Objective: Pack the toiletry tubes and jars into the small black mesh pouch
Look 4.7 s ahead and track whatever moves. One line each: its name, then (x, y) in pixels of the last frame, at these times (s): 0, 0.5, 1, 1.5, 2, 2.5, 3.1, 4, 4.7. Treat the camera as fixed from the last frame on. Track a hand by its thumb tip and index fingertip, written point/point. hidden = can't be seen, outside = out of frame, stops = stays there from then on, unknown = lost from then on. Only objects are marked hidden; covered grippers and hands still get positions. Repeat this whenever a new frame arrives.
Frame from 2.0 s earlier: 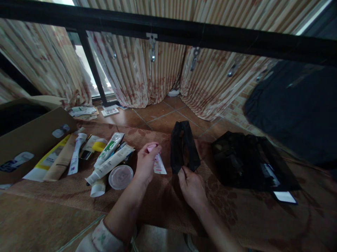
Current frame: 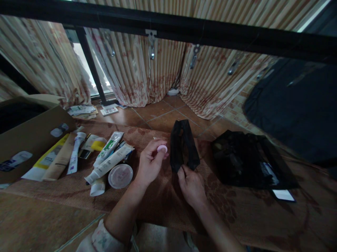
left hand: (168, 150)/(168, 144) (164, 150)/(167, 143) (165, 150)/(167, 143) (165, 148)/(167, 144) (164, 149)/(166, 145) (165, 149)/(167, 146) (164, 150)/(165, 146) (167, 150)/(165, 147) (161, 146)/(163, 147)

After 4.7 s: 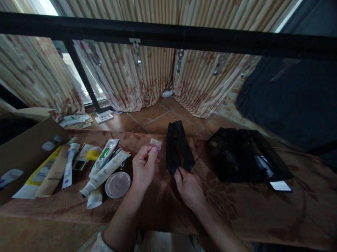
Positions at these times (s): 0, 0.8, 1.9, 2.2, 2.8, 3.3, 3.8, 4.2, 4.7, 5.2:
small pink tube: (155, 147) (157, 139) (175, 157) stops
small black mesh pouch: (179, 148) (173, 151) (169, 149) (170, 149) (178, 152) stops
white cream tube: (106, 172) (106, 172) (106, 172) (106, 172) (106, 172) (106, 172) (106, 172) (106, 172) (117, 160) (125, 148)
left hand: (156, 150)/(158, 151) (162, 148)/(156, 139) (171, 156)/(169, 150) unknown
right hand: (177, 171)/(175, 176) (170, 173)/(171, 179) (170, 171)/(169, 173) (171, 171)/(171, 176) (177, 174)/(176, 180) (180, 174)/(178, 178) stops

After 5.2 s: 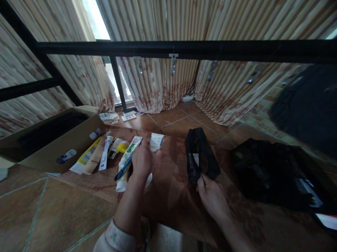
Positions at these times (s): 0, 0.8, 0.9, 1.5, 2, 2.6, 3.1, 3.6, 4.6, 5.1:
round pink jar with clear lid: (149, 179) (149, 179) (149, 179) (154, 175) (164, 153) (180, 150) (180, 150) (172, 146) (174, 147) (178, 148)
white cream tube: (155, 144) (169, 177) stops
left hand: (158, 151)/(151, 146) (149, 166)/(145, 161) (144, 171)/(143, 164) (155, 173)/(155, 169) (163, 150)/(163, 146) (178, 156)/(179, 144) (166, 142)/(183, 153) (159, 139)/(176, 144) (163, 141)/(177, 146) (175, 147)/(175, 147)
right hand: (199, 176)/(195, 180) (199, 176)/(196, 180) (199, 176)/(195, 180) (198, 177)/(194, 181) (197, 177)/(194, 181) (194, 184)/(191, 185) stops

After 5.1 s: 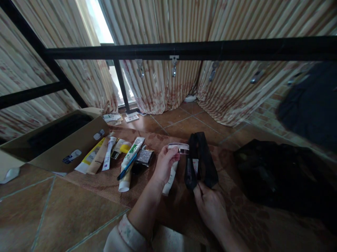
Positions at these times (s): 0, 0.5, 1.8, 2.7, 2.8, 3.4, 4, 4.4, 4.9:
left hand: (176, 148)/(177, 149) (170, 143)/(182, 152) (179, 151)/(178, 152) (176, 149)/(174, 149) (177, 150)/(175, 150) (180, 152)/(177, 151) (180, 150)/(179, 152) stops

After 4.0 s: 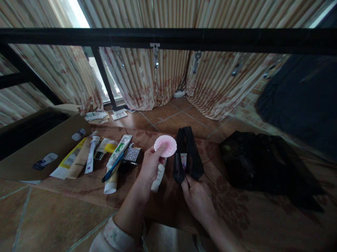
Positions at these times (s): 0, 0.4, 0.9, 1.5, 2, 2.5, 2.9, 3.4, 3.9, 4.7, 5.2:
round pink jar with clear lid: (165, 146) (166, 146) (166, 147) (166, 147) (166, 147) (167, 145) (166, 145) (173, 143) (179, 160) (181, 147) (181, 147)
left hand: (167, 146)/(166, 148) (169, 145)/(167, 151) (167, 145)/(165, 150) (168, 147)/(166, 149) (169, 148)/(166, 148) (166, 148)/(165, 148) (165, 148)/(165, 149) (173, 152)/(171, 140) (171, 159)/(184, 155) (171, 149)/(180, 145) (162, 157)/(161, 156)

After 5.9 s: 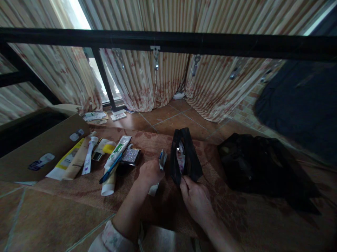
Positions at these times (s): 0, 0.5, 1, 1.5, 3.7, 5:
white cream tube: (159, 170) (156, 157) (159, 154) (161, 156) (176, 185) (167, 171)
blue toothbrush: (110, 171) (110, 171) (110, 171) (110, 171) hidden (128, 181)
glittery silver and black case: (130, 157) (130, 157) (130, 157) (130, 157) (130, 157) (147, 155)
left hand: (161, 172)/(160, 166) (156, 153)/(155, 154) (159, 162)/(158, 156) (163, 167)/(160, 158) (171, 170)/(171, 164) (147, 164)/(146, 154)

